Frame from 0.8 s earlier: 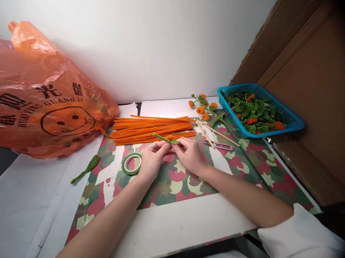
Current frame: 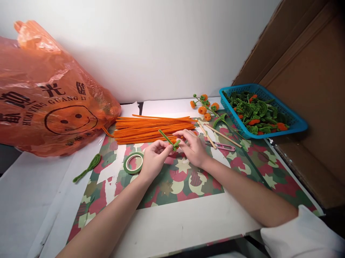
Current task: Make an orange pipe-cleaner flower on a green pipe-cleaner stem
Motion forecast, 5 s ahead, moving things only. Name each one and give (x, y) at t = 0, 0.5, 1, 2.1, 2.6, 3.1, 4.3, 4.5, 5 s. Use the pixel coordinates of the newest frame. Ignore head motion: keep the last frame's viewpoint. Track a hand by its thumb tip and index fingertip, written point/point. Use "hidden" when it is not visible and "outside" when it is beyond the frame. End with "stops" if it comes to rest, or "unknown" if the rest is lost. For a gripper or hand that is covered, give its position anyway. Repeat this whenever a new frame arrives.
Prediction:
left hand: (175, 145)/(170, 149) (175, 145)/(171, 149) (176, 147)/(170, 141) (169, 143)/(169, 139) (173, 145)/(172, 143) (173, 148)/(175, 145) (170, 143)/(165, 148) (170, 144)/(166, 148) (168, 141)/(164, 146)
right hand: (177, 140)/(173, 139) (177, 137)/(176, 138) (178, 137)/(177, 138) (177, 148)/(171, 150) (175, 151)/(175, 154) (176, 148)/(174, 152) (175, 147)/(176, 148) (173, 147)/(182, 145) (175, 146)/(172, 147)

